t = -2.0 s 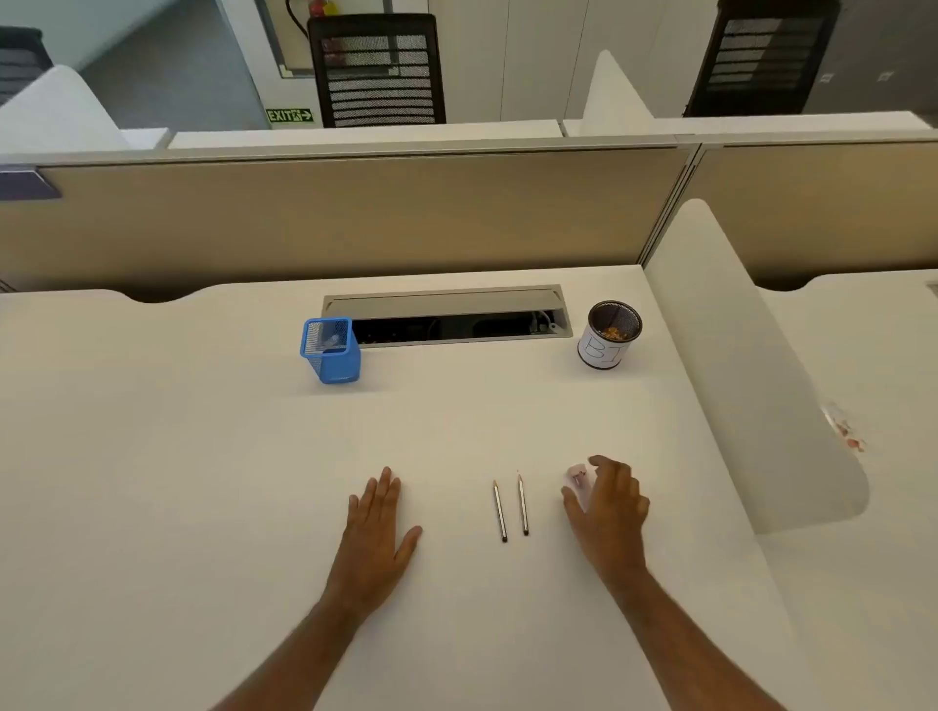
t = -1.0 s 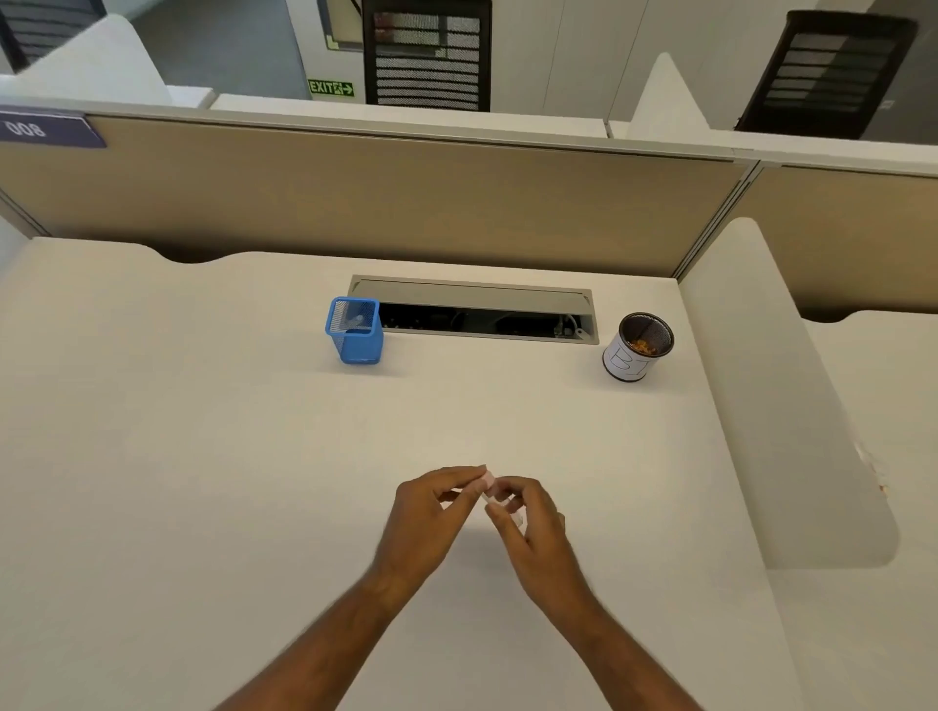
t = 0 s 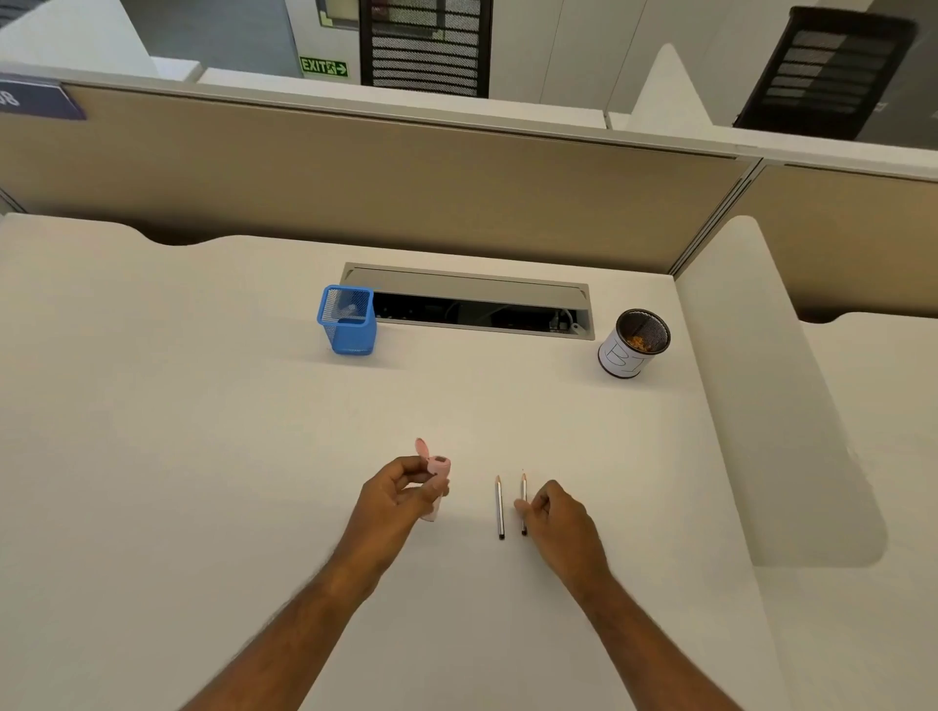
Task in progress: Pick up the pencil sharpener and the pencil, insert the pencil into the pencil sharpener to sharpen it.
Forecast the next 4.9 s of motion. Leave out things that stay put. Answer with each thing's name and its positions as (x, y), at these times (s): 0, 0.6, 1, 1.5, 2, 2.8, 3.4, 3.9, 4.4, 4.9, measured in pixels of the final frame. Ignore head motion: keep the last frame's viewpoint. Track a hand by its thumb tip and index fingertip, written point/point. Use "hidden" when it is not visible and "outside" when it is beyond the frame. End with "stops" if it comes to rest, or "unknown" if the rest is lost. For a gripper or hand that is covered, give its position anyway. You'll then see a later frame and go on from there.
pink and clear pencil sharpener: (437, 481) (429, 475) (434, 475) (428, 474) (431, 481) (428, 471) (431, 473) (435, 478) (435, 471) (427, 463)
black and silver striped pencil: (525, 503) (517, 490) (494, 478) (488, 477) (488, 482) (486, 476) (489, 481) (491, 489) (492, 479) (487, 472)
left hand: (441, 468)/(441, 459) (422, 481)/(436, 453) (427, 480)/(446, 455) (420, 481)/(439, 457) (426, 486)/(445, 463) (430, 473)/(428, 446) (434, 476)/(433, 451) (437, 483)/(437, 460) (439, 472)/(436, 447) (427, 463)/(426, 438)
right hand: (521, 501)/(540, 517) (528, 502)/(526, 504) (512, 485)/(504, 481) (510, 480)/(499, 477) (500, 490)/(492, 484) (501, 481)/(494, 481) (503, 484)/(488, 469) (507, 472)/(501, 509) (507, 486)/(498, 485) (497, 486)/(493, 465)

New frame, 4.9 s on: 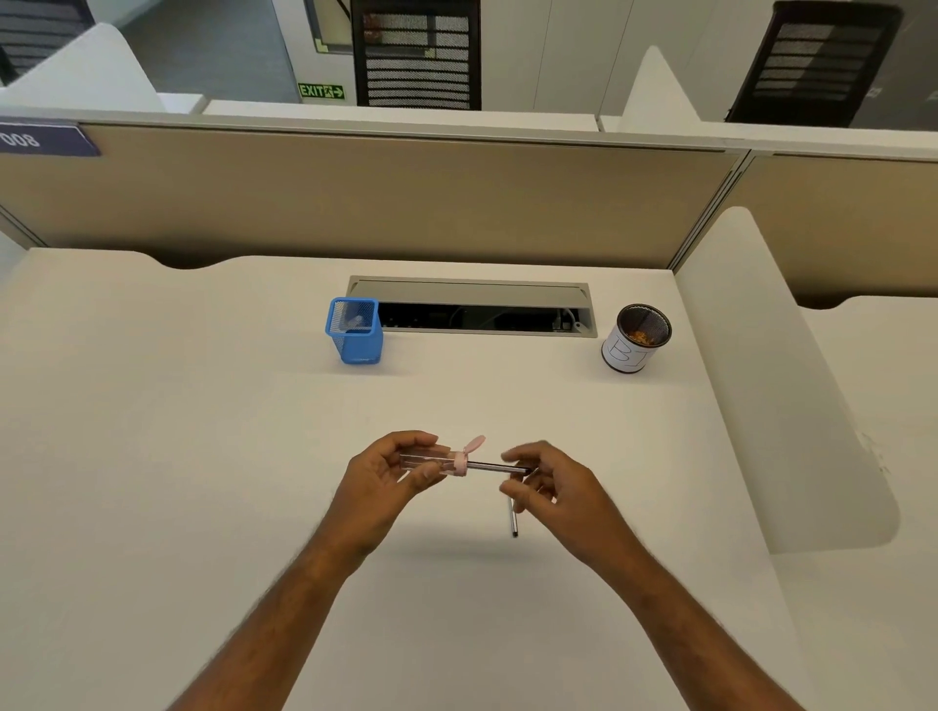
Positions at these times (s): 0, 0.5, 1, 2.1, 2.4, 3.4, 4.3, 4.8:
pink and clear pencil sharpener: (437, 462) (447, 475) (448, 469) (441, 466) (444, 468) (447, 470) (455, 490) (419, 464)
black and silver striped pencil: (495, 468) (503, 484) (504, 476) (501, 471) (499, 473) (505, 476) (522, 508) (543, 499)
left hand: (437, 462)/(435, 437) (447, 475)/(444, 449) (448, 470)/(445, 446) (439, 470)/(435, 443) (444, 469)/(439, 444) (448, 469)/(441, 443) (446, 493)/(453, 471) (422, 471)/(414, 448)
right hand: (505, 480)/(501, 460) (522, 462)/(508, 498) (515, 473)/(511, 493) (508, 479)/(501, 458) (514, 469)/(507, 485) (513, 466)/(499, 469) (513, 483)/(524, 526) (541, 503)/(538, 530)

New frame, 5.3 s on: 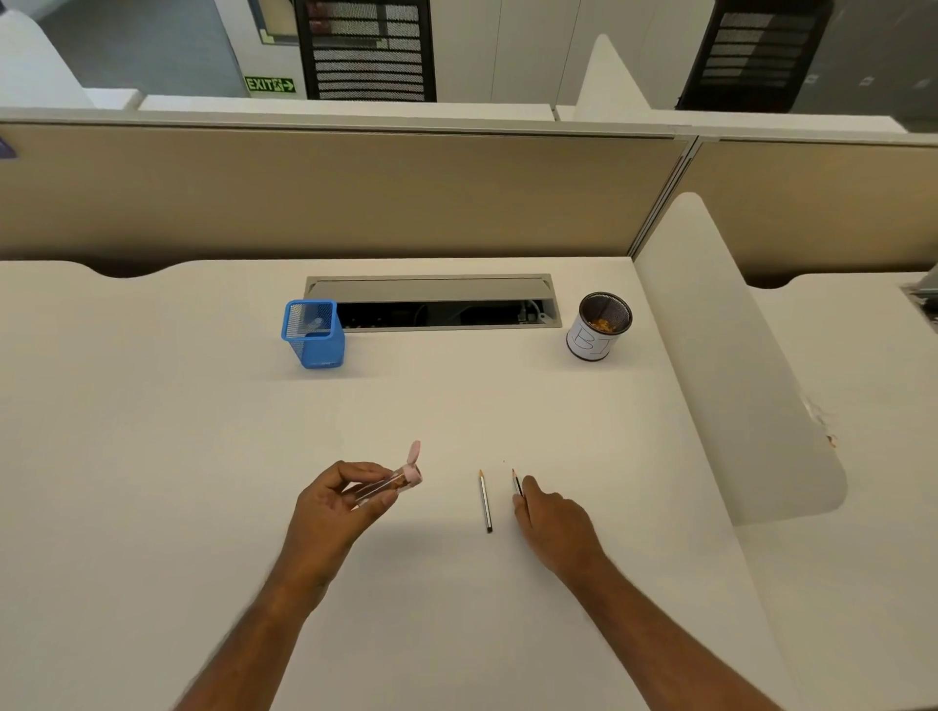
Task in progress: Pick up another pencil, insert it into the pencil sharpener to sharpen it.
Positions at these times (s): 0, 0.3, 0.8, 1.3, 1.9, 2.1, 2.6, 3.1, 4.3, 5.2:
pink and clear pencil sharpener: (390, 482) (390, 486) (386, 490) (391, 492) (399, 486) (402, 490) (410, 486) (404, 482) (408, 485) (414, 473)
black and silver striped pencil: (485, 501) (485, 501) (477, 499) (462, 499) (456, 510) (456, 520) (465, 509) (459, 514) (456, 510) (463, 497)
left hand: (396, 494)/(381, 478) (392, 496)/(381, 481) (389, 499)/(381, 481) (396, 499)/(384, 477) (405, 490)/(385, 461) (405, 488)/(390, 465) (412, 485)/(396, 462) (402, 482)/(392, 461) (410, 480)/(398, 461) (416, 470)/(405, 450)
right hand: (518, 492)/(529, 495) (510, 494)/(533, 493) (494, 546)/(506, 534) (490, 502)/(486, 505) (480, 497)/(476, 498) (483, 497)/(475, 519) (484, 501)/(482, 496) (472, 502)/(468, 485) (480, 483)/(472, 516) (482, 474)/(467, 483)

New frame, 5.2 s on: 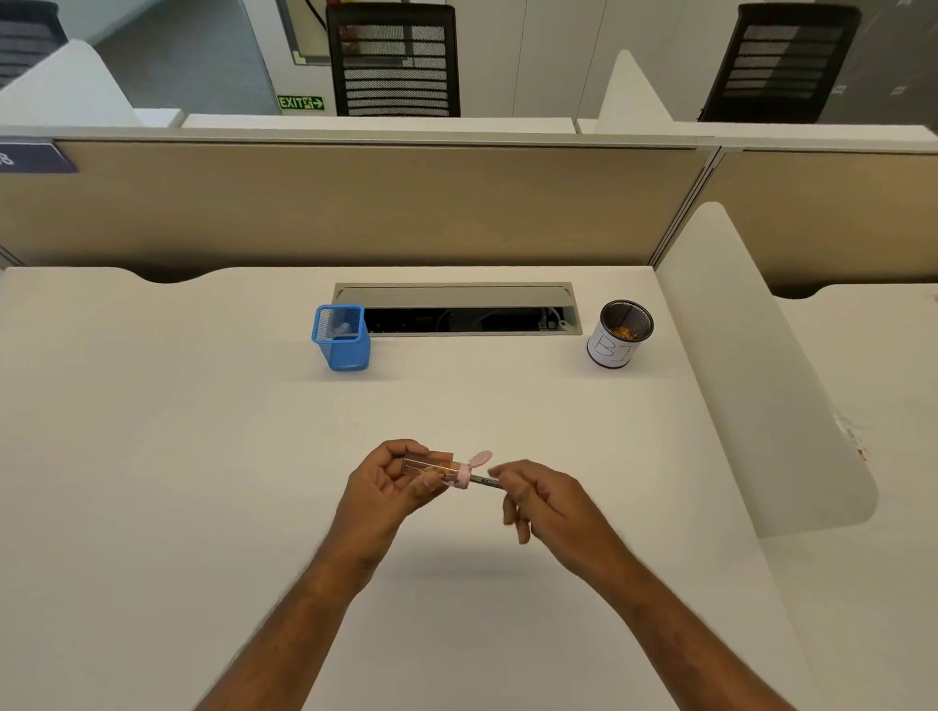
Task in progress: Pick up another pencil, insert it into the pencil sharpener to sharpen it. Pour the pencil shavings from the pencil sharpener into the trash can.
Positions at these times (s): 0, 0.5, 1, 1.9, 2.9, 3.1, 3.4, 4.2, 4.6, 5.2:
pink and clear pencil sharpener: (438, 471) (436, 477) (434, 475) (437, 476) (428, 472) (431, 474) (411, 459) (405, 476) (417, 480) (472, 466)
black and silver striped pencil: (492, 482) (489, 493) (488, 487) (491, 491) (484, 486) (483, 486) (505, 486) (510, 498) (509, 494) (505, 508)
left hand: (440, 468)/(430, 448) (439, 468)/(428, 450) (436, 469)/(424, 451) (436, 472)/(427, 452) (432, 466)/(419, 449) (436, 465)/(424, 449) (413, 455)/(402, 437) (409, 479)/(392, 462) (424, 482)/(407, 470) (474, 461)/(466, 465)
right hand: (505, 473)/(489, 482) (503, 477)/(492, 509) (502, 490)/(494, 496) (504, 476)/(495, 509) (481, 503)/(480, 479) (496, 485)/(489, 500) (523, 483)/(510, 513) (510, 502)/(520, 504) (505, 494)/(524, 495) (493, 455)/(500, 427)

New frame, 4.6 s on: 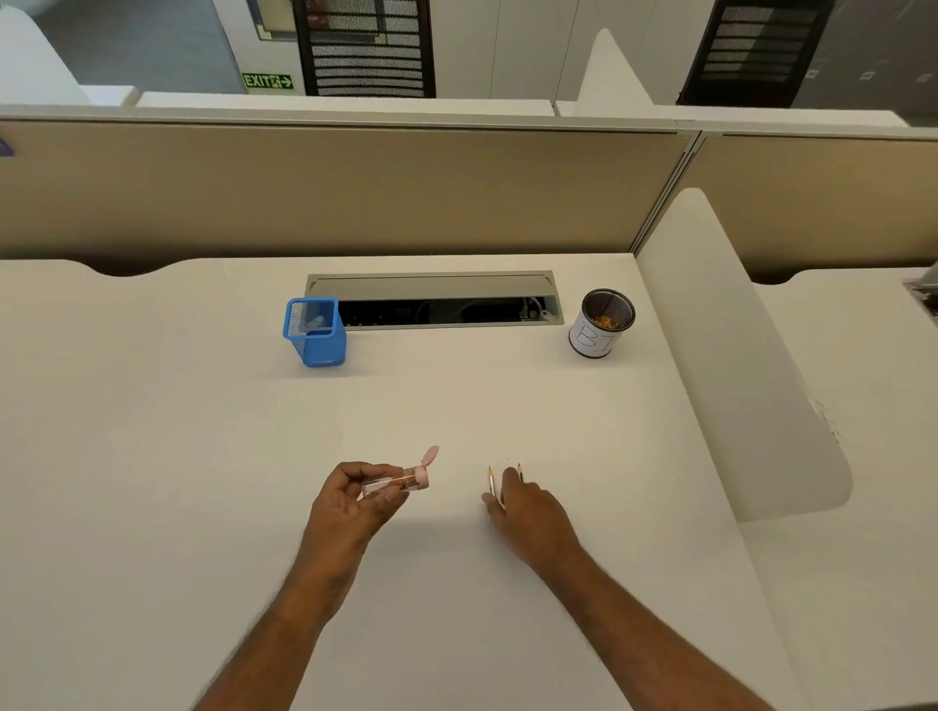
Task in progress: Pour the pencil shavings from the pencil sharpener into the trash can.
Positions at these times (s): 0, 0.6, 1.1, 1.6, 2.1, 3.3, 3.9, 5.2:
pink and clear pencil sharpener: (397, 481) (455, 465) (518, 412) (616, 346) (628, 298) (628, 300) (631, 298) (570, 363)
left hand: (404, 484)/(387, 470) (456, 462)/(447, 464) (510, 411)/(506, 422) (575, 333)/(576, 313) (622, 297)/(620, 290) (606, 290)/(609, 284) (605, 289)/(607, 287) (538, 358)/(548, 339)
right hand: (488, 490)/(508, 489) (474, 454)/(482, 425) (520, 409)/(530, 383) (607, 324)/(596, 328) (627, 291)/(616, 294) (627, 315)/(629, 300) (634, 313)/(633, 302) (563, 373)/(571, 357)

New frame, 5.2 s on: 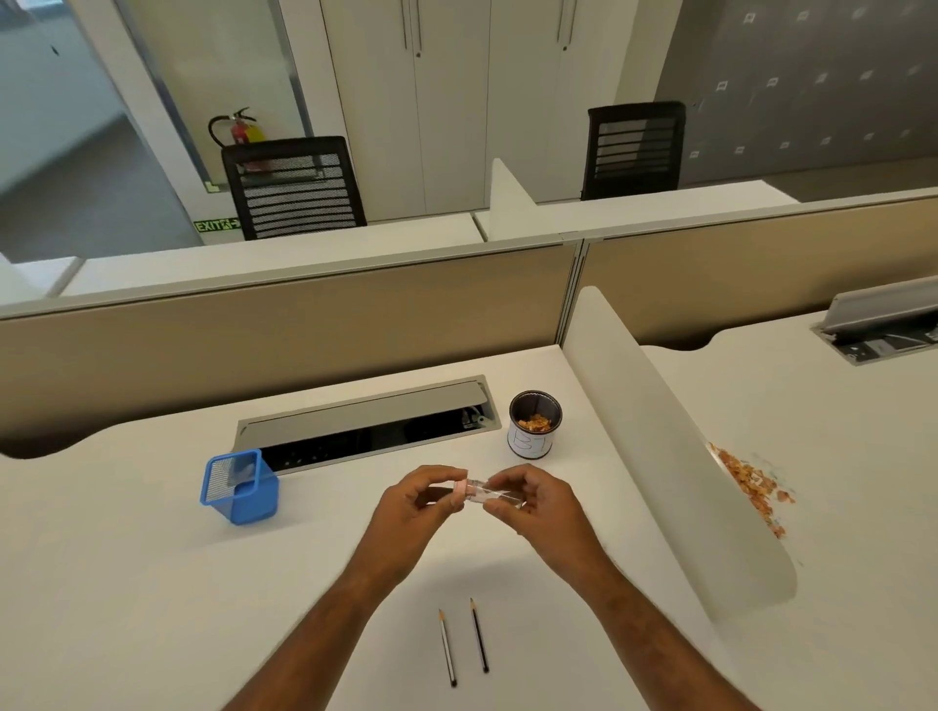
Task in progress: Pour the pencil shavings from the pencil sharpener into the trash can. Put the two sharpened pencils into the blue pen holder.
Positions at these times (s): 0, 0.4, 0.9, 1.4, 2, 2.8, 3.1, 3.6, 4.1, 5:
pink and clear pencil sharpener: (485, 494) (458, 545) (433, 612) (485, 638) (525, 604) (525, 609) (526, 613) stops
black and silver striped pencil: (447, 648) (447, 648) (447, 648) (447, 648) (447, 648) (432, 625) (395, 612) (244, 521) (230, 475) (245, 480)
left hand: (459, 489)/(464, 468) (439, 545)/(446, 524) (418, 609)/(427, 584) (410, 665)/(414, 647) (412, 658)/(407, 670) (426, 638)/(415, 640) (389, 633)/(390, 629) (241, 507)/(232, 507) (215, 455)/(218, 457) (224, 479)/(210, 469)
right hand: (486, 501)/(491, 482) (465, 542)/(463, 534) (435, 611)/(439, 613) (480, 655)/(488, 648) (520, 618)/(540, 616) (513, 625)/(541, 613) (481, 640)/(499, 604) (362, 646)/(380, 576) (345, 659)/(376, 593) (354, 629)/(374, 580)

